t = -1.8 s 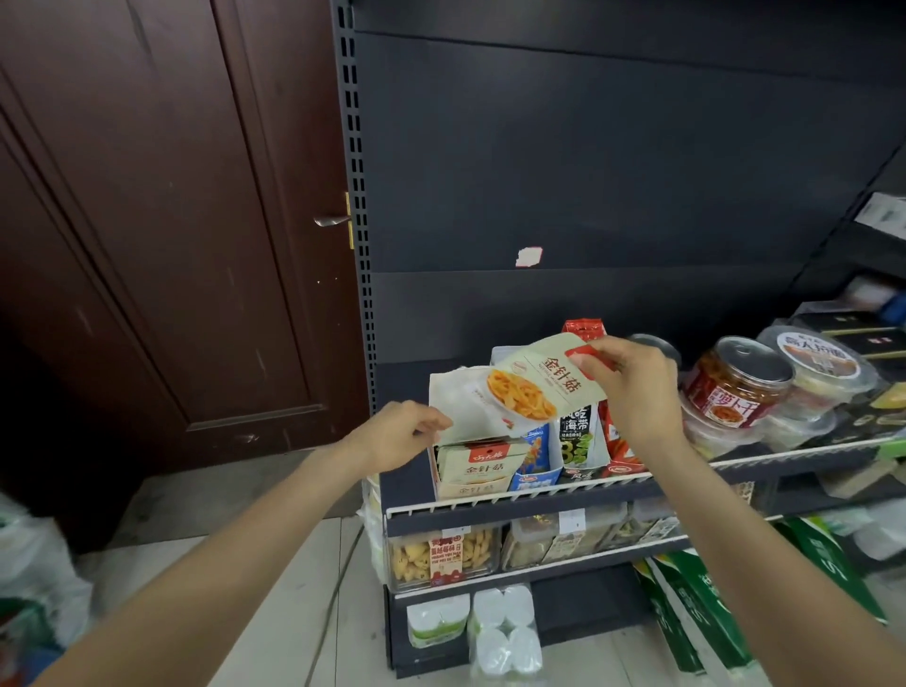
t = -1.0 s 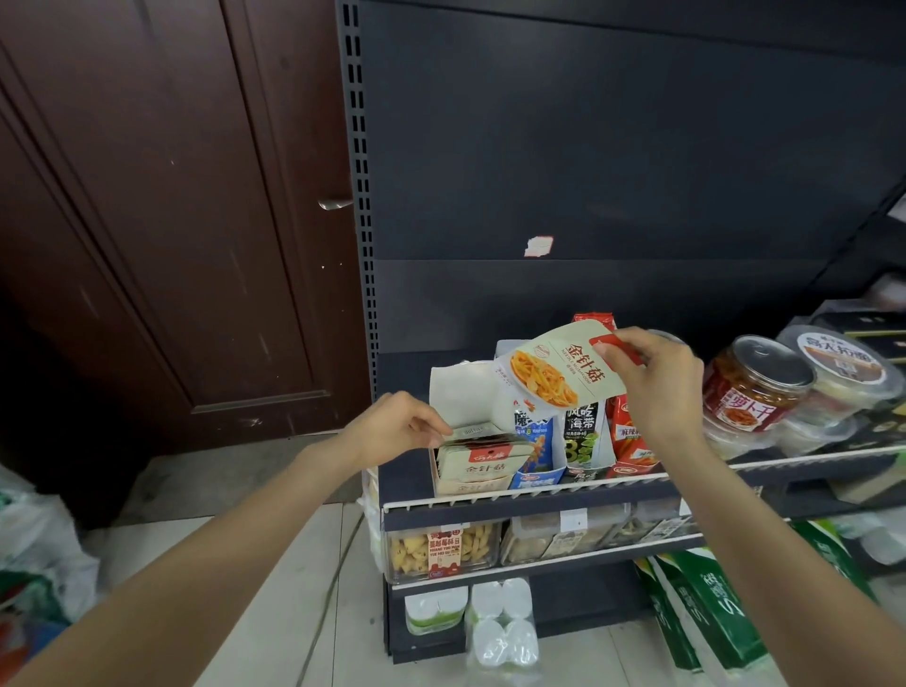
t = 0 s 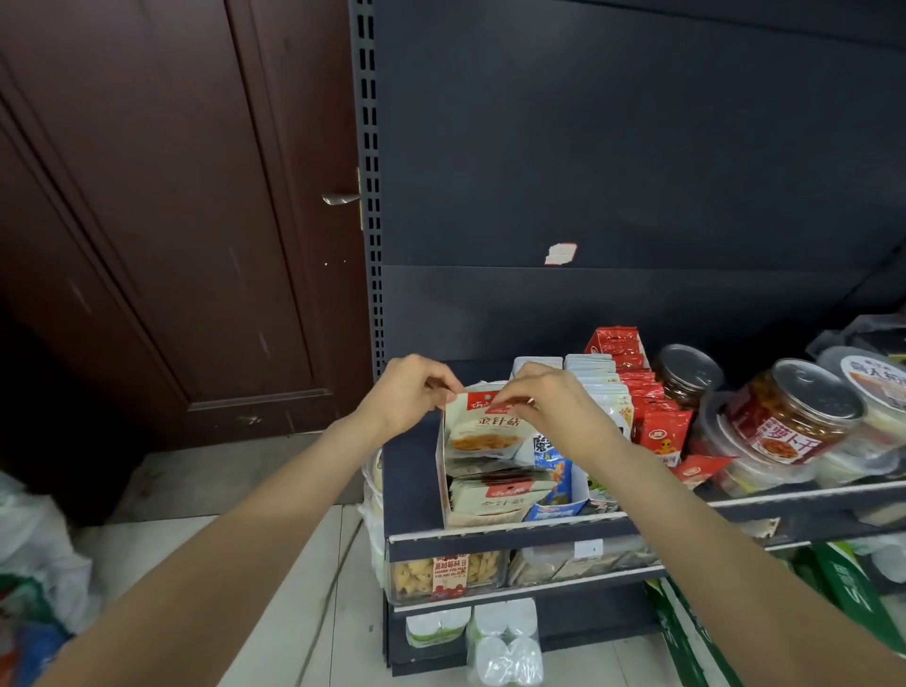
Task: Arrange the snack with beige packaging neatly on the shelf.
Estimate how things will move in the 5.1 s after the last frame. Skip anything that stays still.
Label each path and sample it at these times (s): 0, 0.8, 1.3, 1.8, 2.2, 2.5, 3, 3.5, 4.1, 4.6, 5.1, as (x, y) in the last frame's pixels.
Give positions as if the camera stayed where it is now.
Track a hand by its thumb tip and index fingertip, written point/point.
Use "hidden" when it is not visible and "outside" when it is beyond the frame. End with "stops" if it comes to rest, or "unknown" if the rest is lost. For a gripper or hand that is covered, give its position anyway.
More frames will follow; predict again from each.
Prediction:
beige enoki mushroom snack pouch: (486, 429) (481, 426) (480, 423) (481, 421) (480, 423) (481, 423) (466, 432) (481, 429) hidden hidden hidden
beige enoki mushroom snack pouch: (498, 499) (498, 499) (498, 499) (498, 499) (489, 494) (492, 497) (524, 404) (555, 350) (522, 365) (515, 388) (522, 391)
left hand: (450, 394)/(461, 396) (454, 401)/(467, 385) (458, 387)/(467, 380) (448, 405)/(465, 383) (452, 441)/(463, 387) (449, 444)/(464, 388) (444, 444)/(463, 392) (450, 430)/(464, 388) (428, 357)/(458, 368) (440, 414)/(444, 353) (443, 406)/(438, 355)
right hand: (507, 405)/(489, 397) (510, 392)/(494, 390) (514, 393)/(505, 382) (511, 393)/(516, 375) (512, 491)/(501, 465) (521, 484)/(513, 473) (571, 389)/(557, 387) (623, 349)/(616, 338) (614, 361)/(603, 350) (578, 410)/(588, 350) (619, 402)/(591, 368)

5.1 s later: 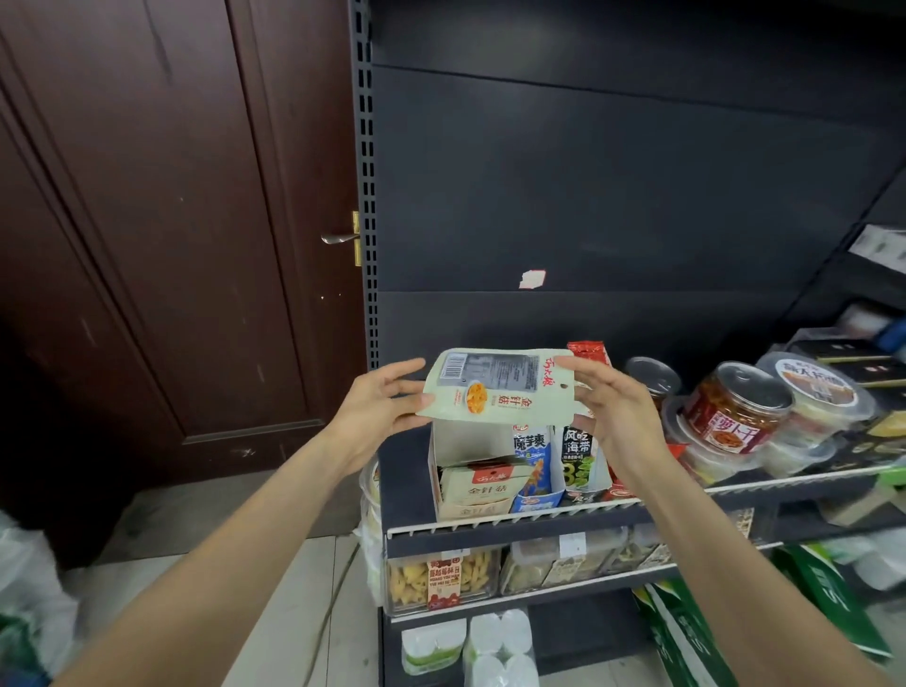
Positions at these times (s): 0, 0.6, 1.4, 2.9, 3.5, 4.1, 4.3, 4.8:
beige enoki mushroom snack pouch: (500, 387) (558, 383) (553, 384) (557, 382) (557, 378) (473, 432) (469, 431) (467, 425)
left hand: (433, 398)/(428, 359) (455, 451)/(463, 439) (465, 447)/(471, 431) (470, 446)/(467, 452) (445, 426)/(465, 418) (440, 403)/(454, 394) (444, 406)/(453, 394) (438, 392)/(442, 390)
right hand: (577, 388)/(552, 361) (596, 369)/(599, 361) (590, 368)/(589, 357) (591, 367)/(588, 357) (590, 363)/(587, 355) (495, 404)/(479, 399) (489, 402)/(482, 392) (502, 393)/(497, 387)

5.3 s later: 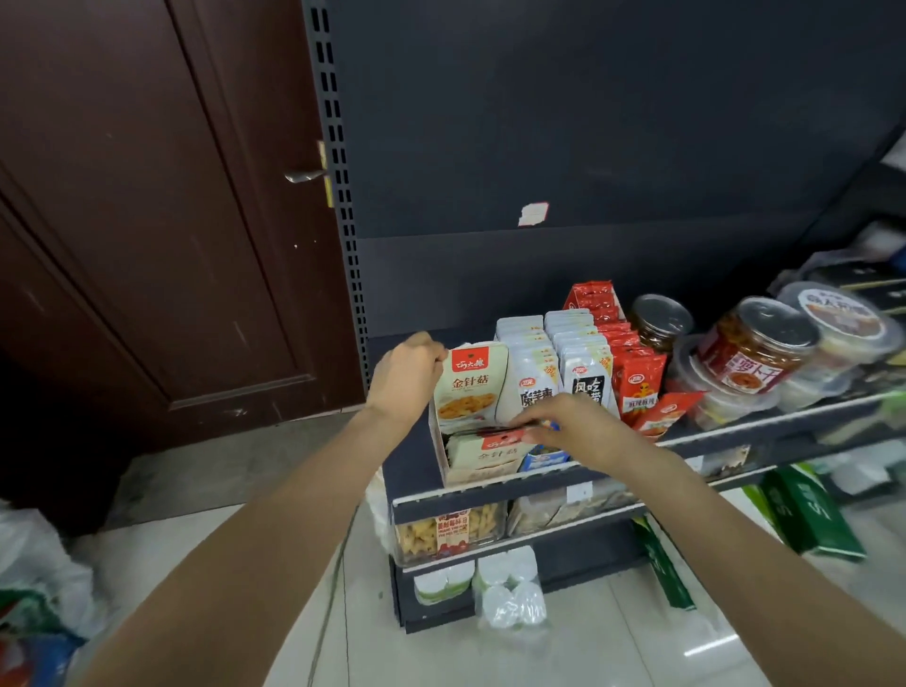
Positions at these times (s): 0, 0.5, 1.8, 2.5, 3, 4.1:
beige enoki mushroom snack pouch: (470, 385) (459, 391) hidden hidden hidden (483, 404)
beige enoki mushroom snack pouch: (488, 452) (523, 375) (522, 329) (533, 340) (568, 326) (565, 331)
left hand: (434, 355)/(440, 352) (410, 385)/(445, 342) (462, 333)/(460, 287) (469, 360)/(471, 298) (456, 376)/(467, 376) (466, 423)/(475, 404)
right hand: (522, 436)/(506, 420) (560, 368)/(548, 359) (583, 322)/(577, 290) (597, 341)/(597, 297) (623, 310)/(614, 303) (607, 316)/(603, 308)

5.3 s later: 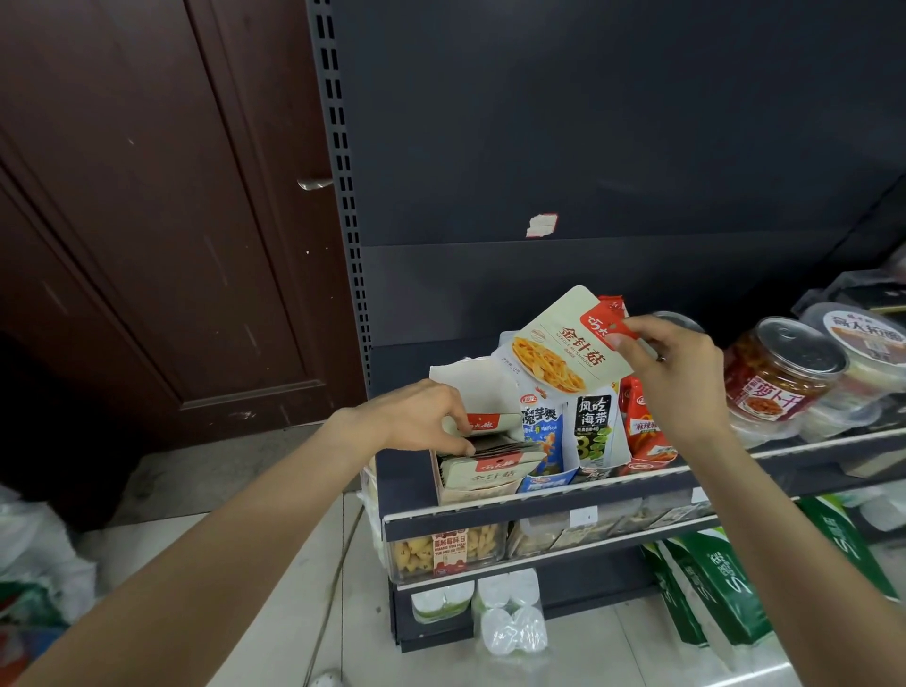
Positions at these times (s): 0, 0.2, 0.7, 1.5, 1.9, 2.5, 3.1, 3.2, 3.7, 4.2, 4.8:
beige enoki mushroom snack pouch: (571, 346) (568, 345) (576, 339) (468, 386) (463, 398) (468, 398) (467, 413) (467, 414) (466, 404) (467, 398) (447, 417)
beige enoki mushroom snack pouch: (490, 470) (490, 470) (490, 470) (490, 470) (490, 470) (490, 470) (478, 470) (481, 468) (490, 459) (489, 459) (510, 383)
left hand: (475, 444)/(473, 434) (460, 424)/(458, 431) (468, 405)/(465, 410) (444, 371)/(431, 386) (461, 373)/(464, 374) (446, 369)/(464, 368) (444, 384)/(462, 377) (443, 385)/(462, 380) (441, 381)/(459, 373) (448, 377)/(461, 367) (437, 376)/(466, 343)
right hand: (613, 332)/(611, 320) (611, 333)/(609, 321) (620, 326)/(616, 311) (483, 351)/(469, 346) (485, 376)/(484, 364) (513, 402)/(512, 398) (497, 465)/(486, 440) (508, 464)/(490, 438) (511, 437)/(493, 429) (508, 427)/(503, 426) (550, 357)/(537, 344)

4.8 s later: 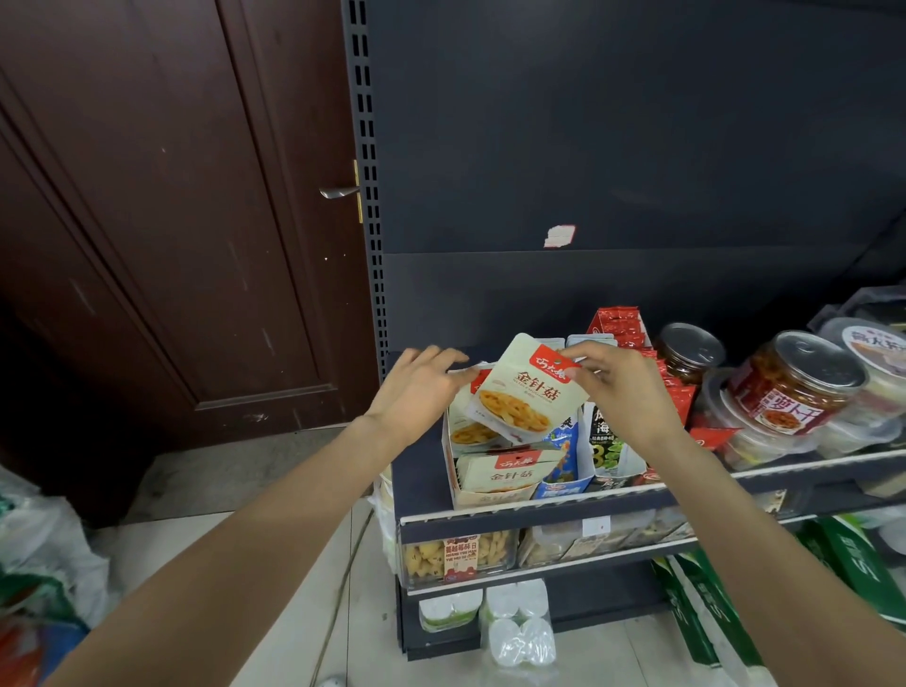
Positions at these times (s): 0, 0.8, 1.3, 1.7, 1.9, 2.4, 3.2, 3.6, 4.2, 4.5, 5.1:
beige enoki mushroom snack pouch: (469, 421) (486, 412) (487, 412) (498, 427) (498, 427) (498, 427) (498, 427) (470, 395) hidden hidden hidden
beige enoki mushroom snack pouch: (528, 390) (572, 356) (570, 340) (544, 345) (540, 368) (547, 365) (532, 358) (514, 405) (483, 407) stops
left hand: (456, 381)/(485, 350) (451, 367)/(464, 371) (469, 375)/(470, 336) (460, 333)/(479, 344) (463, 334)/(482, 345) (471, 402)/(477, 325) (433, 363)/(456, 363) (445, 380)/(463, 362) (464, 378)/(469, 371) (460, 375)/(466, 373) (456, 375)/(464, 367)
right hand: (569, 365)/(556, 352) (631, 344)/(624, 328) (635, 331)/(623, 317) (620, 348)/(619, 335) (630, 343)/(602, 360) (600, 398)/(622, 331) (586, 331)/(577, 328) (537, 365)/(525, 362) (499, 375)/(500, 344) (490, 376)/(493, 363) (517, 385)/(518, 377)

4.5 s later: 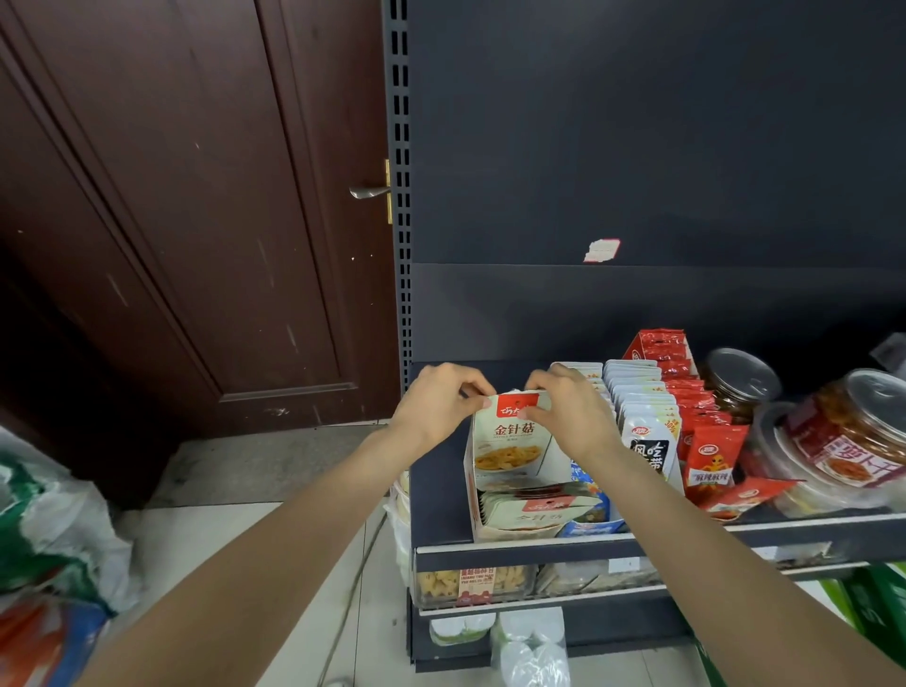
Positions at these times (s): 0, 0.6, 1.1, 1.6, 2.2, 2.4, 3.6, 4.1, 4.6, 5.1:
beige enoki mushroom snack pouch: (511, 435) (517, 442) (518, 443) (503, 428) (525, 469) (525, 469) (525, 469) (525, 469) hidden hidden
beige enoki mushroom snack pouch: (537, 511) (537, 511) (533, 509) (551, 454) (581, 394) (554, 385) (564, 405) (579, 397) (535, 434) (518, 444)
left hand: (488, 399)/(495, 398) (484, 400)/(493, 391) (491, 398)/(492, 400) (485, 405)/(493, 387) (492, 361)/(506, 388) (498, 381)/(504, 377) (477, 421)/(500, 370) (474, 390)/(485, 404) (469, 405)/(491, 395) (481, 396)/(497, 393)
right hand: (520, 402)/(524, 388) (551, 417)/(552, 408) (552, 492)/(537, 487) (580, 430)/(572, 426) (640, 372)/(627, 360) (638, 383)/(633, 360) (671, 418)/(653, 385) (646, 379)/(638, 364) (560, 383)/(541, 379) (539, 415)/(541, 414)

